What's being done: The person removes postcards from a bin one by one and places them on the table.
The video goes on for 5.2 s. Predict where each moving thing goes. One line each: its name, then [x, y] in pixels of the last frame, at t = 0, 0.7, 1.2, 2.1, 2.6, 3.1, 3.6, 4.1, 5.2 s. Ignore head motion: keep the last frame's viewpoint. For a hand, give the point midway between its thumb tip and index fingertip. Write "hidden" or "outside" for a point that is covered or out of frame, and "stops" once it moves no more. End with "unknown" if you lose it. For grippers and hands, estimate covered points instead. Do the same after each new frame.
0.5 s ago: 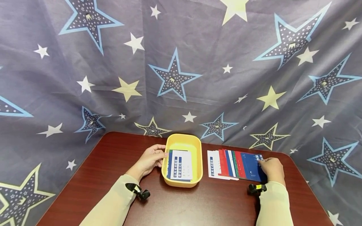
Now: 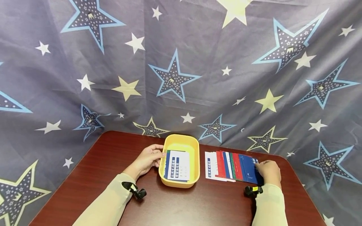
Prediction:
white postcard with blue text bars: [179, 166] [179, 166] [179, 166] [178, 166] [178, 164] [189, 152] [215, 143] [240, 148] [256, 168]
right hand: [252, 165] [243, 150] [208, 140] [175, 153] [176, 155] [189, 144] [215, 136] [241, 141] [257, 162]

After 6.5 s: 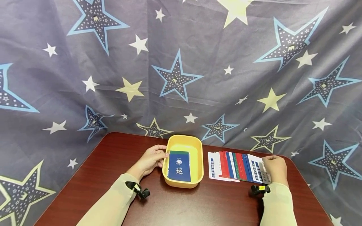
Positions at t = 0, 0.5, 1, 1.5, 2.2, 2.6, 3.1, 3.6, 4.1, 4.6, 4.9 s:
blue postcard with two white characters (幸运): [179, 167] [179, 167] [179, 167] [179, 167] [180, 168] [186, 159] [209, 145] [238, 147] [263, 157] [265, 166] [263, 168]
right hand: [259, 159] [229, 141] [188, 137] [175, 154] [177, 158] [183, 144] [208, 134] [236, 135] [263, 144] [264, 157] [264, 161]

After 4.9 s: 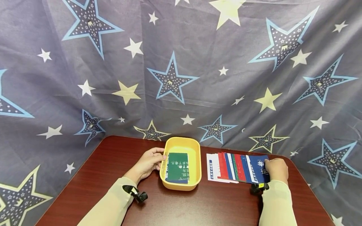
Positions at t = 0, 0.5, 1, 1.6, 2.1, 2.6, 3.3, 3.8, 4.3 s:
green postcard with white text: [178, 166] [178, 166] [178, 166] [178, 166] [178, 166] [178, 166] [180, 162] [192, 148] [220, 145]
right hand: [263, 161] [262, 162] [240, 146] [198, 145] [176, 149] [174, 160] [180, 152] [195, 140] [221, 140]

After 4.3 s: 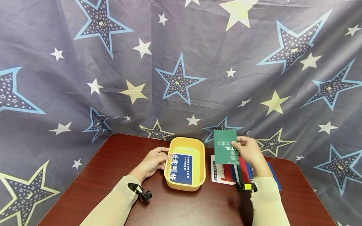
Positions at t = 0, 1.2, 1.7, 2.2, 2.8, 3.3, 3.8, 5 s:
green postcard with white text: [226, 147] [270, 171] [267, 174] stops
blue postcard with large white characters (保持温柔): [181, 168] [181, 168] [181, 168] [181, 168] [181, 168] [181, 168] [181, 168] [191, 156]
right hand: [227, 141] [271, 163] [272, 173] unknown

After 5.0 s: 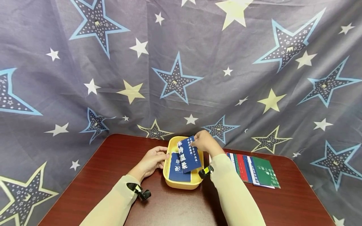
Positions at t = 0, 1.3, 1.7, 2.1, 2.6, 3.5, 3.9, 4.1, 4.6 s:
blue postcard with large white characters (保持温柔): [189, 154] [249, 152] [267, 162] [266, 171] stops
right hand: [189, 144] [249, 138] [271, 150] [270, 161] [267, 165] [242, 144] [223, 141] [212, 141] [186, 143]

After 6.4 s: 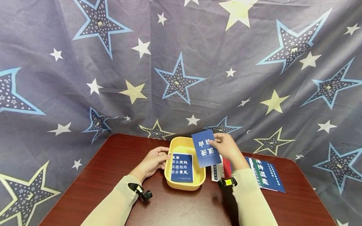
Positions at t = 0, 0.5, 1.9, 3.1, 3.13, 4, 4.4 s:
blue postcard with four white characters (浪漫自由): [206, 149] [227, 147] [269, 171] [272, 176] stops
right hand: [205, 139] [225, 137] [273, 164] [230, 144] [227, 144] [180, 151] [177, 159]

